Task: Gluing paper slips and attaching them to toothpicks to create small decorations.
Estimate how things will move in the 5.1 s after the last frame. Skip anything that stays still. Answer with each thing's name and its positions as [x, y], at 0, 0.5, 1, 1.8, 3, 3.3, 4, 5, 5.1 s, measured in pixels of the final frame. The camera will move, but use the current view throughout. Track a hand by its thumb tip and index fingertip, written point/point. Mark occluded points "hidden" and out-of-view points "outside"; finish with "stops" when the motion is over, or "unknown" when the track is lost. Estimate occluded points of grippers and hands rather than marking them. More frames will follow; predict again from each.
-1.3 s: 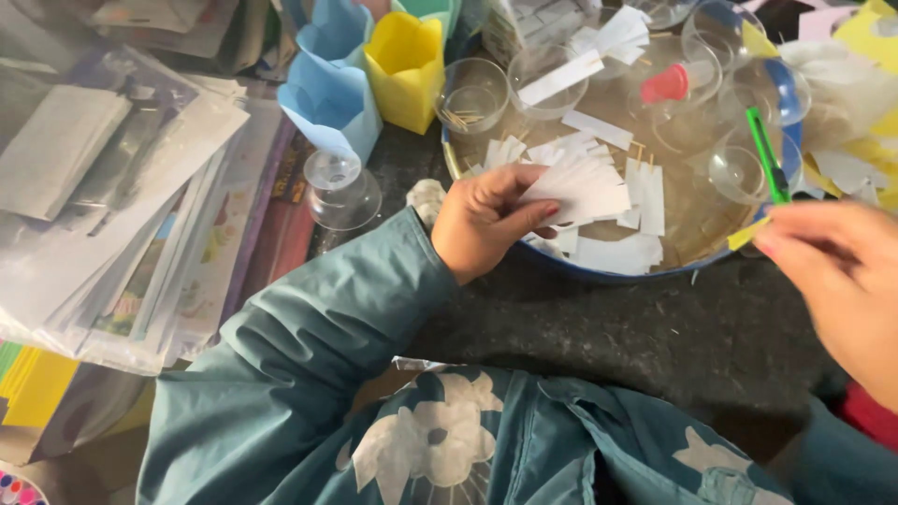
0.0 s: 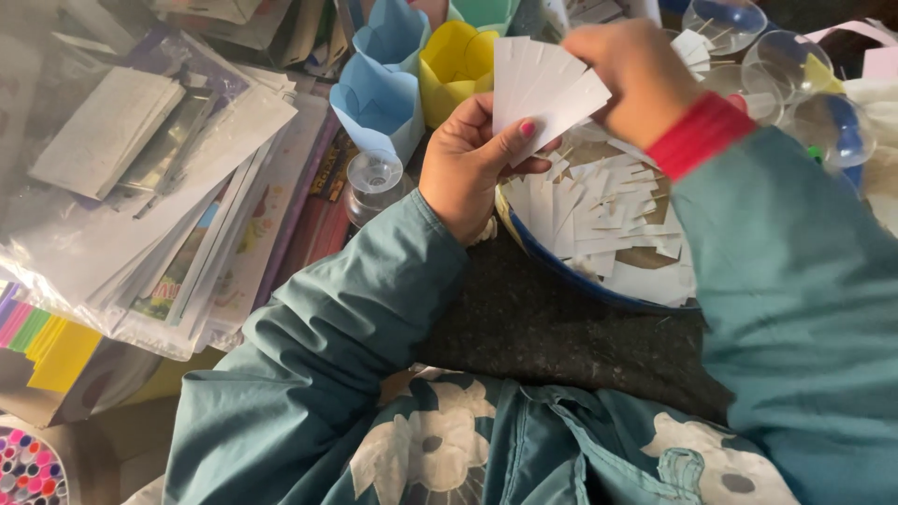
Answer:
fan of white paper slips: [542, 90] [588, 149] [610, 220] [615, 227] [583, 139] stops
wooden toothpick: hidden [687, 133] [648, 175] [644, 178] hidden hidden hidden hidden hidden
left hand: [526, 130]/[523, 112] [566, 180]/[571, 154] [578, 240]/[610, 178] [581, 246]/[616, 184] [553, 173]/[566, 105] stops
right hand: [583, 88]/[563, 72] [697, 138]/[706, 131] [665, 159]/[666, 160] [662, 165]/[658, 165] [658, 180]/[663, 166] [617, 215]/[604, 202] [574, 218]/[566, 209] [571, 190]/[589, 213] [638, 190]/[626, 163]

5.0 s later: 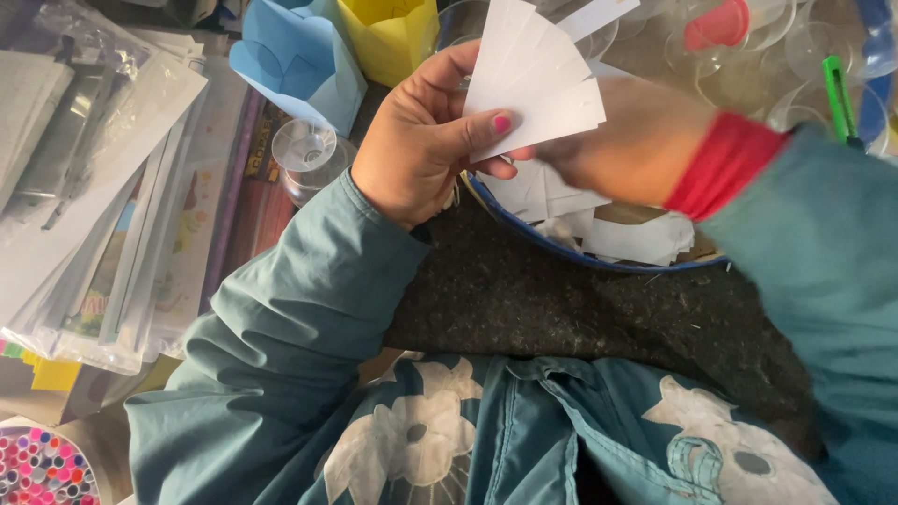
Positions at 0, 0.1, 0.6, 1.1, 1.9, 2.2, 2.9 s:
fan of white paper slips: [530, 81] [532, 80] [574, 155] [590, 188] [589, 195] stops
wooden toothpick: hidden hidden [673, 114] [624, 133] [614, 138] stops
left hand: [502, 126]/[504, 46] [502, 125]/[506, 45] [539, 183]/[558, 121] [554, 210]/[583, 148] stops
right hand: [526, 147]/[551, 170] [601, 138]/[585, 107] [693, 109]/[698, 86] [639, 141]/[643, 129] [634, 141]/[631, 133] [635, 140]/[631, 131] [647, 141]/[640, 105]

